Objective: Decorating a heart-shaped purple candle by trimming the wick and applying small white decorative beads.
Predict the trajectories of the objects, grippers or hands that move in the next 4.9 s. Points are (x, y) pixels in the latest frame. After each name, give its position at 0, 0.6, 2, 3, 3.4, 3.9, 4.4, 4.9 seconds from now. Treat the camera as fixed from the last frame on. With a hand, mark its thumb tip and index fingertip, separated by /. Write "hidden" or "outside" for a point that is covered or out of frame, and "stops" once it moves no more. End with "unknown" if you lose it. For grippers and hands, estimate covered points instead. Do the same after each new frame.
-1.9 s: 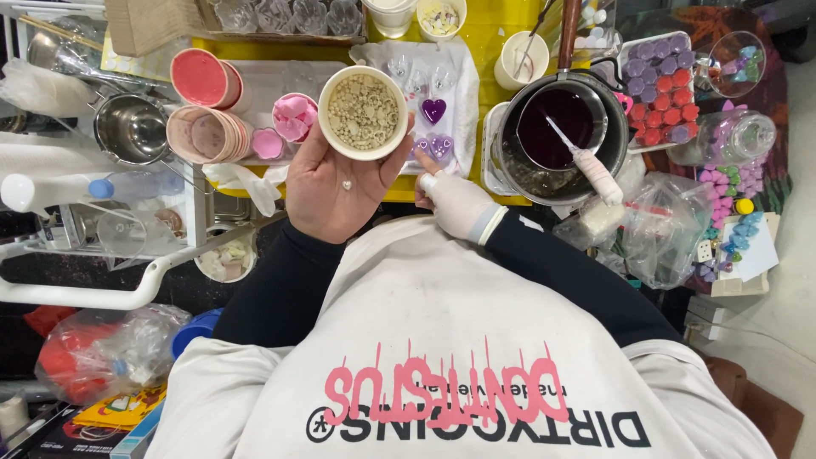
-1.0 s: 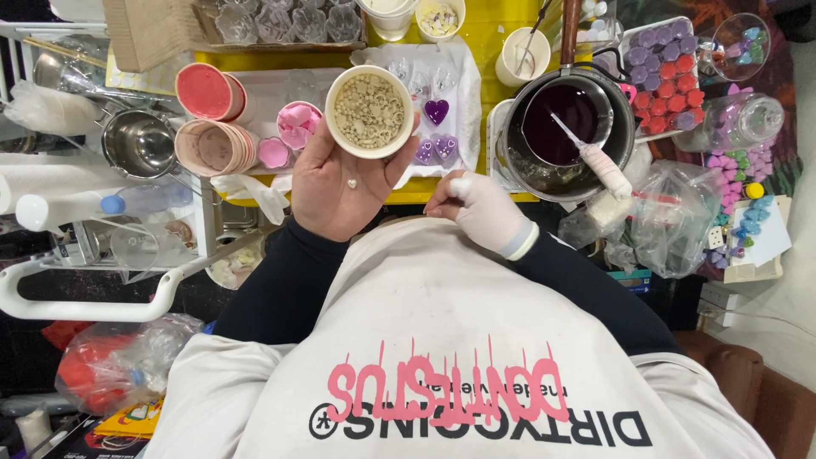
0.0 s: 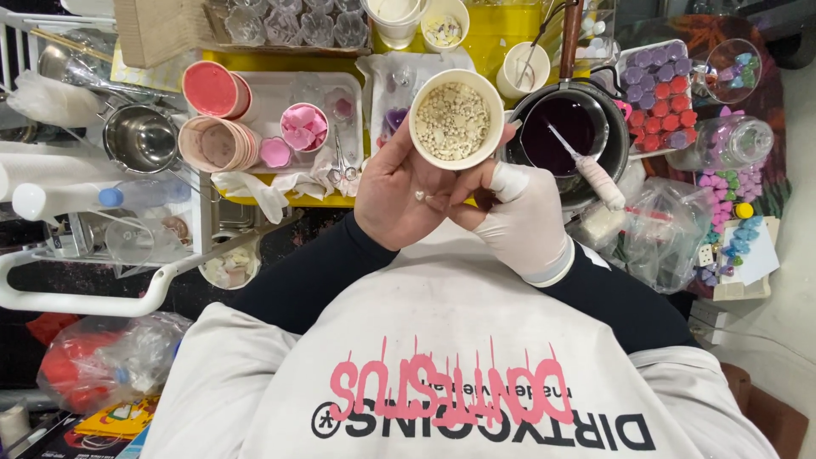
paper cup of white beads: (455, 120) (464, 122) (446, 143) (461, 176) stops
small bunch of white beads: (420, 195) (421, 197) hidden (416, 231) stops
left hand: (407, 113)/(470, 92) (408, 119)/(471, 107) (401, 130)/(460, 119) (420, 149)/(478, 138) (423, 147)/(483, 138) (425, 148)/(483, 136) (419, 147)/(478, 138) (419, 151)/(474, 144)
right hand: (443, 206)/(462, 205) (423, 215)/(431, 195) (424, 232)/(415, 218) (470, 184)/(481, 159) (459, 191)/(470, 172) (463, 191)/(475, 167) (452, 185)/(456, 158) (461, 176)/(467, 162)

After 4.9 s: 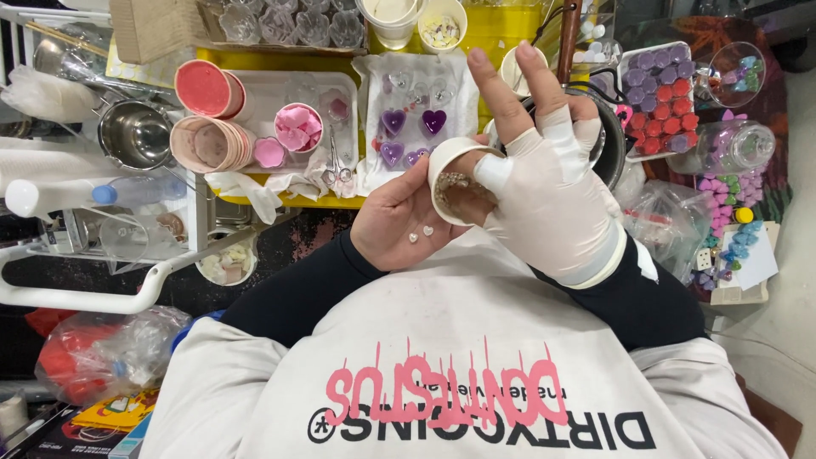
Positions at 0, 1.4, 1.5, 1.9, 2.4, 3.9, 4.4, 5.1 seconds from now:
paper cup of white beads: (465, 181) (467, 176) (469, 175) (484, 159) (513, 136) (489, 168) (482, 180) (481, 178)
small bunch of white beads: (420, 235) (421, 233) (422, 232) (430, 216) (441, 211) (432, 220) (428, 227) (427, 228)
left hand: (422, 154)/(477, 148) (420, 154)/(473, 150) (423, 152)/(477, 150) (435, 136)/(487, 131) (451, 118)/(501, 98) (444, 134)/(503, 115) (437, 150)/(493, 151) (436, 151)/(493, 152)
right hand: (464, 181)/(471, 167) (487, 178)/(495, 163) (487, 175)/(496, 162) (493, 169)/(496, 160) (467, 182)/(452, 165) (536, 172)/(562, 148) (491, 171)/(498, 161) (483, 179)/(488, 161)

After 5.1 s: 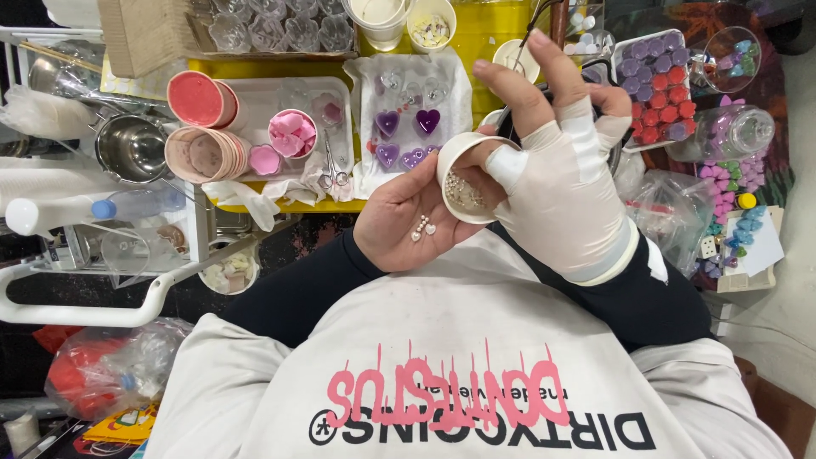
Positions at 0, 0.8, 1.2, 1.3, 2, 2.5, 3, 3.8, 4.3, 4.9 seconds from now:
paper cup of white beads: (474, 177) (483, 156) (498, 149) (496, 150) (490, 146) (491, 138) (493, 138) (483, 160) (470, 170) (466, 145)
small bunch of white beads: (422, 229) (429, 216) (431, 210) (431, 210) (432, 209) (431, 199) (431, 205) (430, 212) (420, 219) (418, 204)
left hand: (428, 152)/(485, 150) (434, 137)/(487, 140) (438, 131)/(491, 133) (440, 132)/(490, 122) (436, 125)/(494, 121) (437, 129)/(484, 91) (446, 112)/(497, 92) (429, 138)/(485, 130) (421, 148)/(476, 142) (409, 136)/(457, 142)
right hand: (475, 179)/(479, 161) (480, 207)/(491, 196) (454, 203)/(442, 176) (454, 203)/(441, 179) (466, 211)/(473, 174) (442, 213)/(435, 204) (453, 195)/(439, 178) (495, 147)/(513, 134) (477, 174)/(483, 164) (421, 210)/(414, 195)

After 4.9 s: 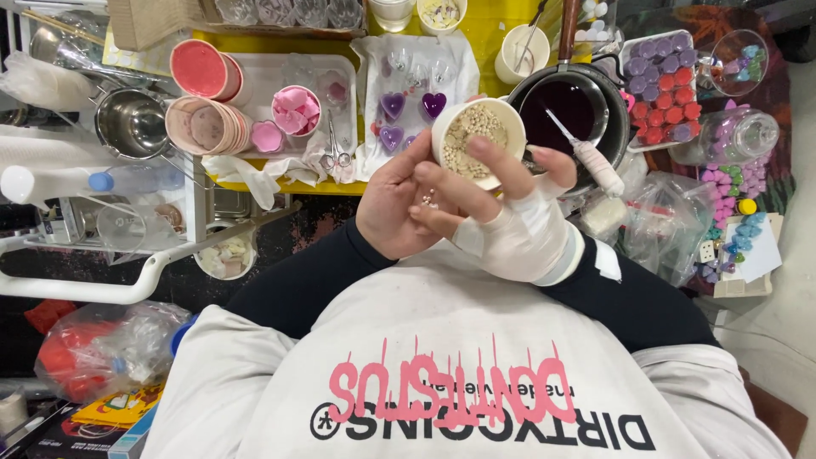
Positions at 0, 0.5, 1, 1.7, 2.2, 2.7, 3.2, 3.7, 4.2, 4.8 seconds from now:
paper cup of white beads: (478, 142) (471, 137) (476, 136) (461, 153) (478, 166) (477, 158) (472, 150) (468, 143) (485, 141) (476, 151)
small bunch of white beads: (427, 200) (421, 204) (423, 203) (411, 210) (422, 214) (428, 210) (425, 207) (420, 202) (423, 206) (420, 200)
left hand: (421, 130)/(470, 139) (416, 132)/(471, 124) (421, 130)/(478, 122) (412, 141)/(459, 131) (427, 143)/(482, 137) (431, 138)/(484, 123) (425, 133)/(480, 121) (420, 129)/(474, 119) (428, 127)/(476, 138) (425, 131)/(477, 128)
right hand: (430, 206)/(424, 190) (445, 210)/(454, 195) (453, 209)/(459, 197) (466, 145)/(478, 126) (469, 185)/(474, 159) (477, 168)/(473, 147) (478, 156)/(480, 130) (476, 153)/(487, 137) (453, 195)/(445, 184) (469, 204)/(460, 103)

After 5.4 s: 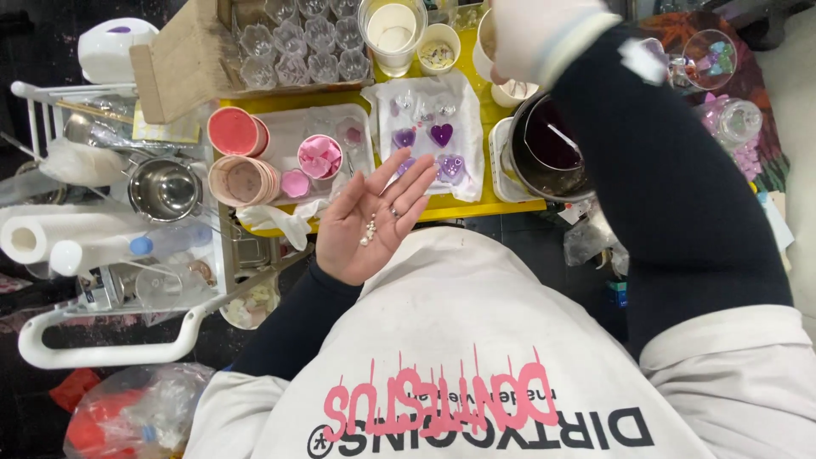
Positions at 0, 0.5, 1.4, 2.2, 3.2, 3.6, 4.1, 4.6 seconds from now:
paper cup of white beads: (495, 48) hidden hidden (517, 77) stops
light purple heart candle: (404, 138) (404, 138) (404, 138) (436, 140) (471, 147) (486, 202) (518, 217) (525, 231)
small bunch of white beads: (369, 232) (378, 229) (369, 220) (355, 223) (369, 211) (419, 224) (440, 237) (447, 242)
left hand: (358, 170)/(408, 151) (370, 169)/(416, 148) (359, 159)/(405, 141) (339, 162)/(388, 141) (353, 149)/(407, 130) (402, 145)/(483, 151) (415, 148)/(511, 163) (423, 143)/(539, 155)
right hand: (499, 79)/(510, 43) (501, 34)/(516, 6) (504, 49)/(512, 44) (429, 150)/(446, 129) (458, 154)/(486, 120) (458, 196)/(486, 151) (476, 252)/(477, 217) (472, 263)/(460, 239)

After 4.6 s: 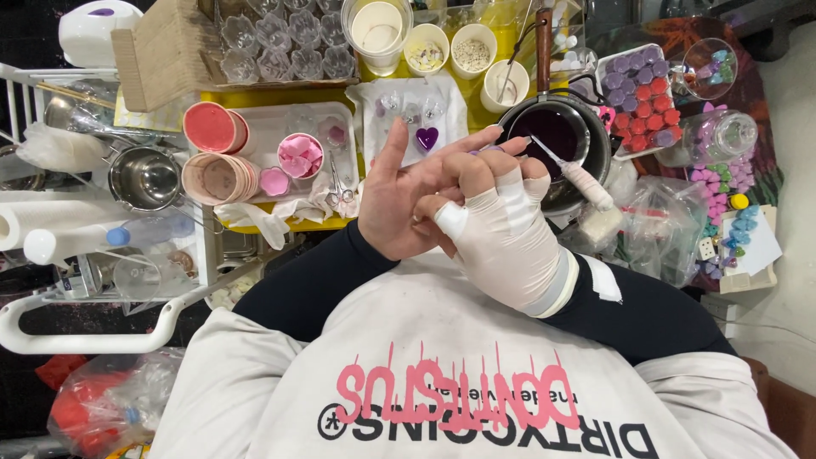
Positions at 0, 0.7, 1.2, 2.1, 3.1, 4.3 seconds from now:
light purple heart candle: (470, 176) (477, 192) (470, 213) (469, 195) (466, 189) (467, 186)
small bunch of white beads: (416, 213) (424, 220) (422, 234) (419, 224) stops
left hand: (391, 111)/(504, 129) (395, 127)/(498, 155) (398, 144)/(500, 189) (384, 129)/(497, 161) (375, 128)/(491, 156) (373, 128)/(486, 162)
right hand: (438, 233)/(426, 207) (510, 204)/(519, 176) (499, 222)/(485, 212) (500, 200)/(494, 201) (487, 238)/(490, 209) (474, 232)/(475, 203)

